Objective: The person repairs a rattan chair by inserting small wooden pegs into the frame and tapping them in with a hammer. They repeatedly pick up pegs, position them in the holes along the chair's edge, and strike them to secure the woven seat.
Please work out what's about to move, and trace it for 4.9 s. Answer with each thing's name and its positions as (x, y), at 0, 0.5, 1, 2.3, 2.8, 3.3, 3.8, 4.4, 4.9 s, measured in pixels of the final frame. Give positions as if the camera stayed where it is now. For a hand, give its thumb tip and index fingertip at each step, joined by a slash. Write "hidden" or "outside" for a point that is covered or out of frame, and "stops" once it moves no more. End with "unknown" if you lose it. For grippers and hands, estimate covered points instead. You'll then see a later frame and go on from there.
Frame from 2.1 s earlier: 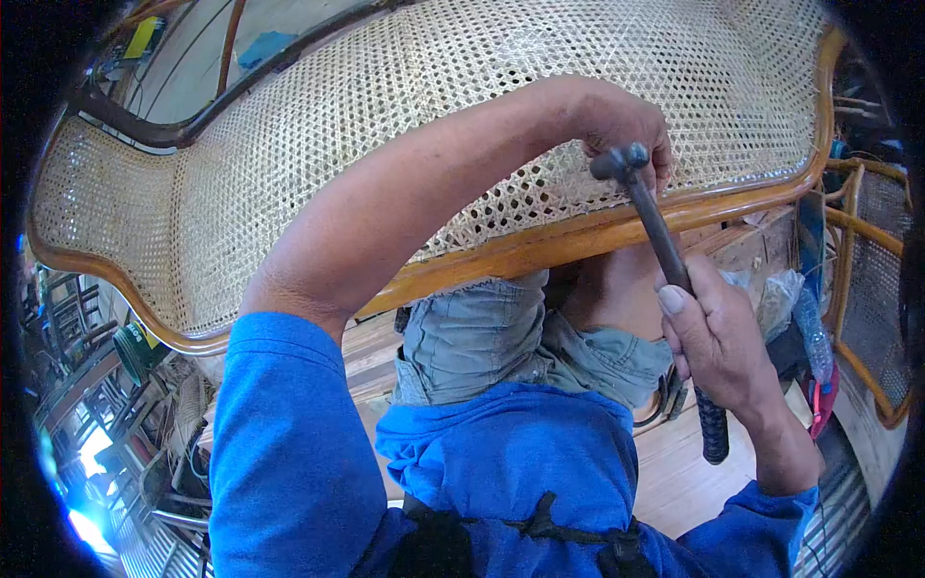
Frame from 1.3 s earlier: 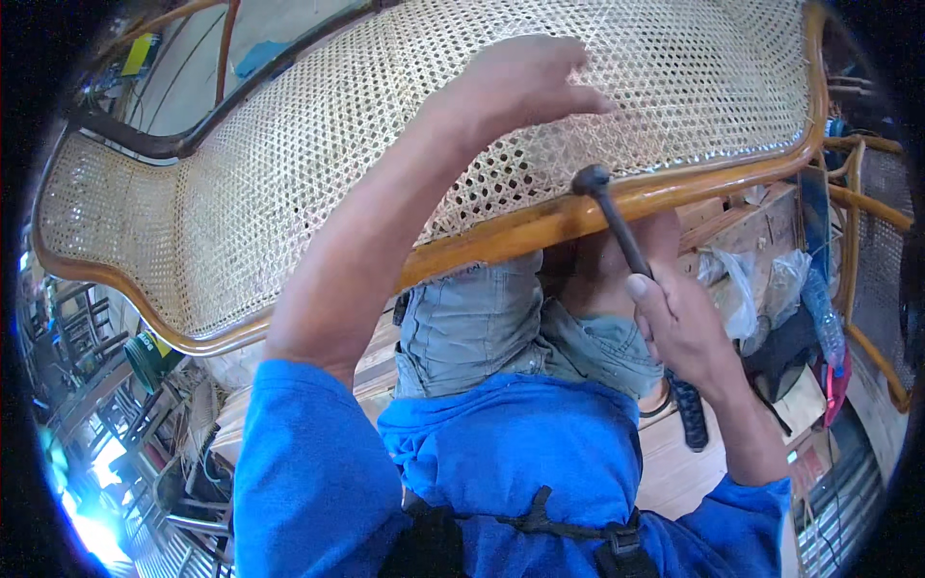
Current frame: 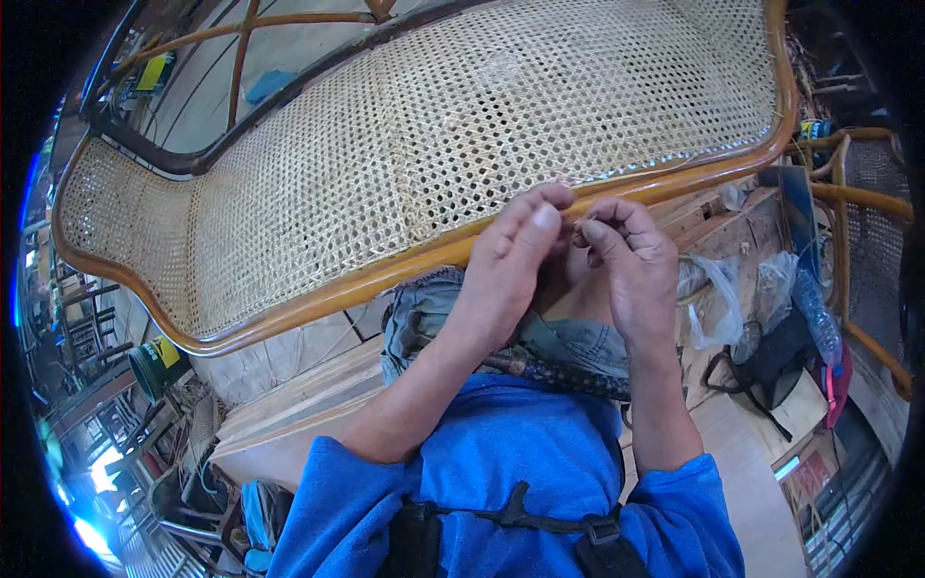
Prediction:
hammer with black wrapped handle: (532, 367) (532, 367) (532, 367) (532, 367) (532, 367) (532, 367) (509, 366) (576, 347) (583, 342)
thin pale rattan peg: (572, 224) (606, 181) (599, 160) hidden (687, 172) hidden hidden hidden hidden
left hand: (538, 204)/(569, 201) (620, 176)/(603, 171) (610, 166)/(613, 161) (639, 182)/(636, 182) (637, 190)/(634, 188) (581, 134)/(569, 132) (521, 204)/(517, 193) (511, 214)/(515, 206) (514, 223)/(518, 211)
right hand: (587, 227)/(589, 210) (594, 209)/(597, 200) (581, 192)/(567, 180) (584, 199)/(581, 172) (585, 203)/(571, 189) (578, 203)/(565, 183) (519, 389)/(524, 357) (585, 380)/(590, 354) (590, 379)/(596, 349)

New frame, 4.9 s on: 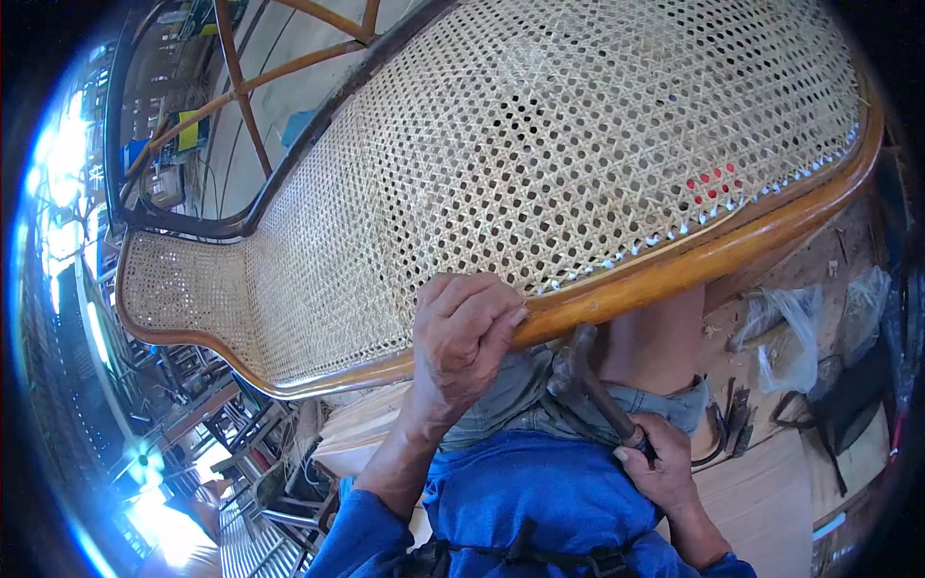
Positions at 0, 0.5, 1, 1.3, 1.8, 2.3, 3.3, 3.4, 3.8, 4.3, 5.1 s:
hammer with black wrapped handle: (614, 413) (666, 393) (631, 411) (628, 405) (633, 397) (634, 392) (611, 380) (616, 382) (616, 385) (655, 378) (621, 395)
left hand: (511, 311)/(510, 302) (524, 299)/(517, 285) (532, 291)/(530, 276) (532, 294)/(530, 269) (426, 326)/(412, 307) (418, 340)/(408, 324) (490, 354)/(437, 311) (490, 353)/(436, 308) (491, 352)/(433, 304) (455, 365)/(400, 333) (411, 353)/(445, 321)
right hand: (613, 455)/(627, 421) (653, 446)/(658, 412) (628, 447)/(654, 420) (626, 447)/(651, 425) (625, 424)/(654, 393) (628, 416)/(649, 393) (609, 402)/(625, 386) (611, 407)/(626, 396) (598, 407)/(620, 399) (642, 383)/(652, 384) (612, 400)/(623, 397)

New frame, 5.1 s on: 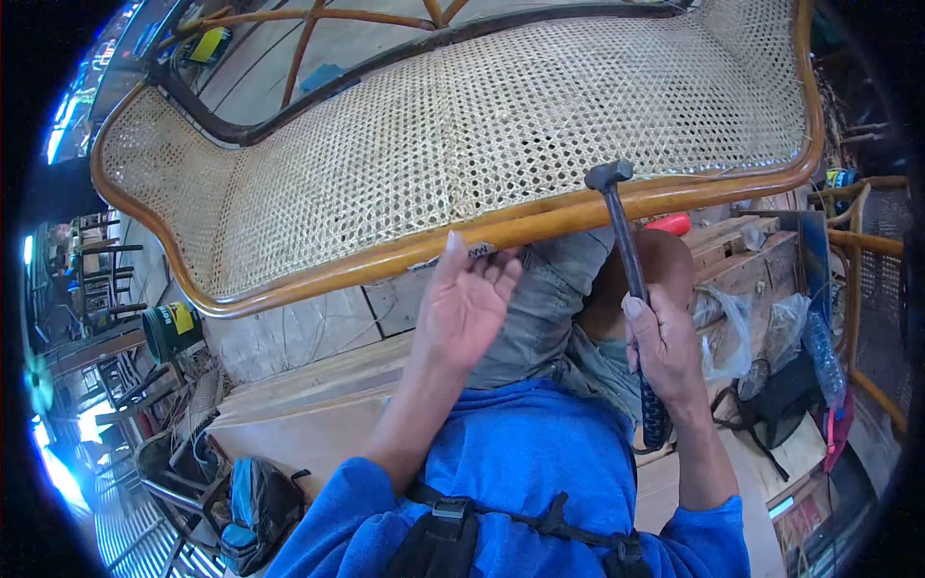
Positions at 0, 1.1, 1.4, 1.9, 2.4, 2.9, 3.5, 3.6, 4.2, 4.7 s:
hammer with black wrapped handle: (639, 296) (638, 294) (628, 307) (616, 313) (632, 307) (619, 312) (626, 310) (624, 312) (625, 304) (610, 310)
woven rattan chair with wooden frame: (447, 116) (445, 133) (442, 141) (445, 145) (447, 145) (450, 151) stops
left hand: (452, 238)/(482, 225) (519, 245)/(532, 235) (522, 248)/(530, 237) (523, 252)/(529, 240) (531, 253)/(535, 242) (532, 253)/(541, 238) (533, 256)/(544, 241) (533, 255)/(542, 240) (515, 256)/(524, 239) (514, 260)/(523, 241)
right hand: (631, 302)/(630, 313) (631, 318)/(632, 318) (622, 327)/(629, 320) (615, 328)/(627, 327) (621, 336)/(628, 332) (614, 329)/(625, 327) (617, 331)/(625, 331) (618, 331)/(626, 328) (614, 334)/(622, 326) (606, 331)/(616, 321)

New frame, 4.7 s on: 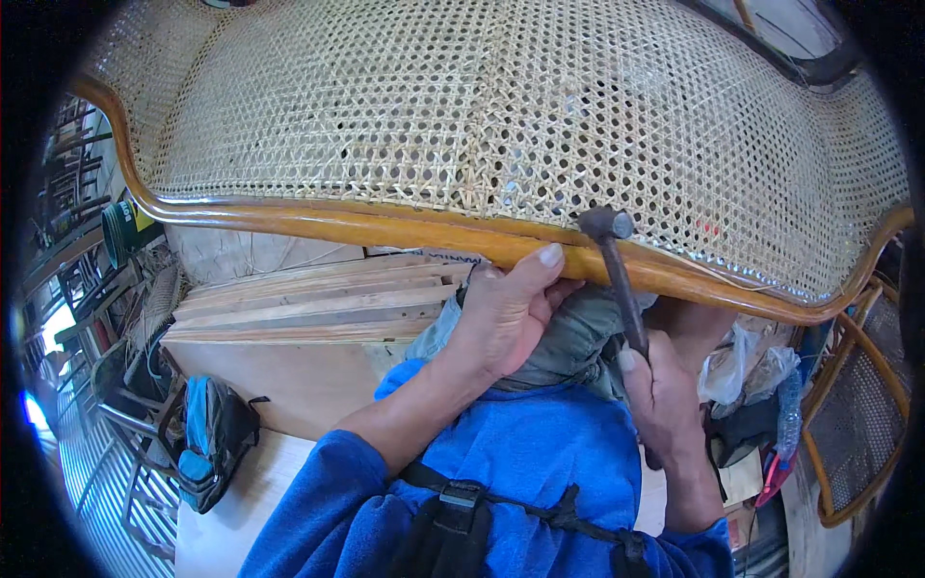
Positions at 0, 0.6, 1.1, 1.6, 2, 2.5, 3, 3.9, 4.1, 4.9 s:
hammer with black wrapped handle: (636, 334) (629, 333) (657, 350) (629, 328) (631, 336) (605, 318) (597, 315) (551, 300) (526, 290) (480, 275)
woven rattan chair with wooden frame: (488, 75) (493, 75) (492, 76) (492, 74) (498, 71) (486, 67) (479, 51) (463, 33) (470, 39) (445, 44)
left hand: (550, 250)/(562, 222) (487, 236)/(499, 209) (489, 235)/(499, 207) (435, 229)/(449, 199) (386, 221)/(399, 201) (392, 224)/(402, 201) (397, 227)/(399, 193) (363, 230)/(367, 197) (347, 223)/(352, 198) (351, 222)/(359, 195)
right hand: (627, 361)/(636, 346) (620, 359)/(628, 344) (631, 369)/(634, 354) (615, 357)/(623, 342) (608, 364)/(617, 345) (594, 345)/(606, 335) (585, 347)/(597, 337) (535, 337)/(555, 308) (506, 334)/(525, 298) (460, 308)/(493, 297)

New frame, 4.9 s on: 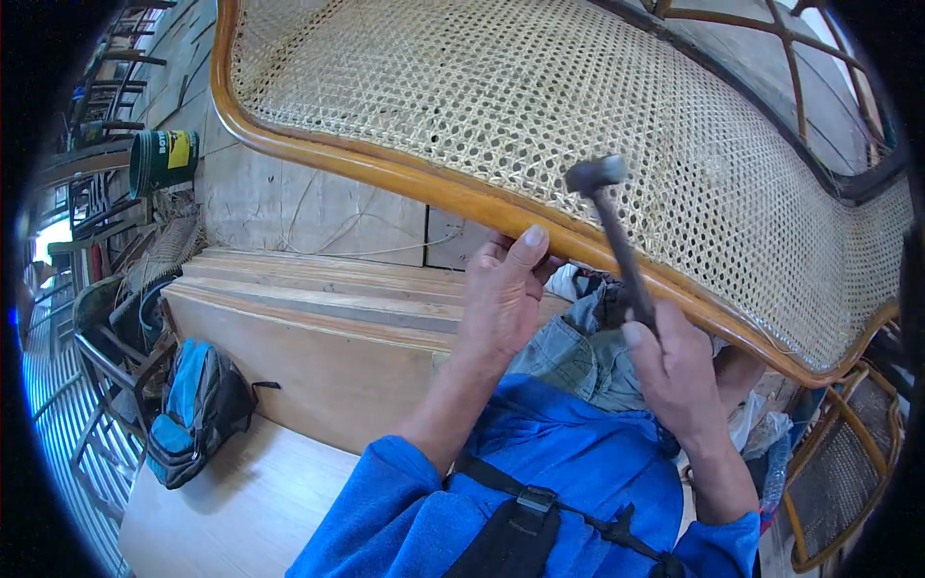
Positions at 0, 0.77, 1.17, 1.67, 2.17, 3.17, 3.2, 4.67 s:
hammer with black wrapped handle: (642, 306) (874, 233) hidden hidden (713, 312) (650, 327) stops
woven rattan chair with wooden frame: (665, 123) (769, 7) hidden outside (719, 94) (698, 150) (698, 151) (678, 119)
left hand: (533, 230)/(528, 207) (731, 75)/(710, 23) (779, 130)/(777, 97) outside (496, 186)/(523, 164) (507, 221)/(532, 217) stops

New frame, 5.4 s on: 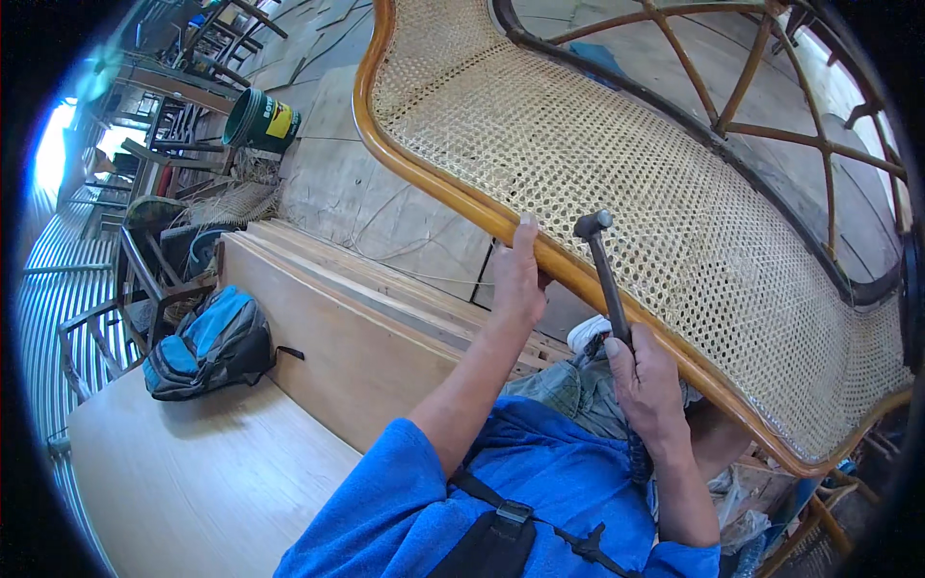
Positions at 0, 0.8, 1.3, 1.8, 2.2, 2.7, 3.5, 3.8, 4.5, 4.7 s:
hammer with black wrapped handle: (620, 332) (620, 335) (616, 347) (629, 450) (634, 462) stops
woven rattan chair with wooden frame: (694, 195) (692, 211) (695, 211) (697, 210) (703, 206) (710, 202) (751, 251) stops
bunch of small nails: hidden hidden hidden hidden hidden (693, 492) (711, 522) (721, 489) (724, 432) (727, 429)
left hand: (528, 221)/(537, 224) (535, 237)/(558, 239) (528, 236)/(556, 242) (539, 248)/(563, 255) (536, 254)/(563, 266) (540, 265)/(565, 278) (716, 527)/(718, 519) (736, 477)/(734, 479) (729, 431)/(729, 432) (732, 427)/(737, 424)
right hand: (608, 345)/(623, 351) (611, 342)/(624, 349) (600, 361)/(613, 355) (619, 451)/(641, 427) (694, 520)/(695, 516) (695, 500)/(696, 502) (711, 524)/(709, 523) (726, 498)/(725, 491) (710, 478)/(714, 469) (692, 469)/(695, 468)

